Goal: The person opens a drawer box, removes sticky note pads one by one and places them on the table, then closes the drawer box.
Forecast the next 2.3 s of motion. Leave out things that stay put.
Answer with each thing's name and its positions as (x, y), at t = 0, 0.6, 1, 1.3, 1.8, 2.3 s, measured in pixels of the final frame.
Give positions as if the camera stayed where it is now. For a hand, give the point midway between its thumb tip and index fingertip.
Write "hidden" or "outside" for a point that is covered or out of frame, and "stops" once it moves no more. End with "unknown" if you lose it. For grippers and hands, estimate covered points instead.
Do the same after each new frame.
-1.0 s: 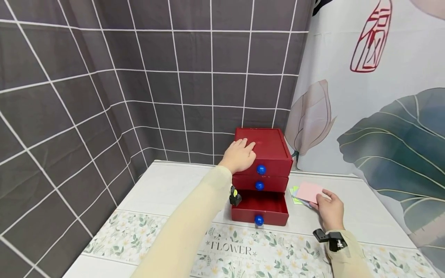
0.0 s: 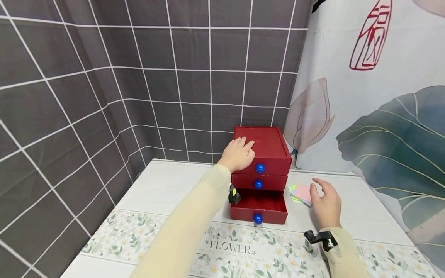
right hand: (319, 182) (268, 204) (250, 224) (252, 222) (253, 221) (252, 214)

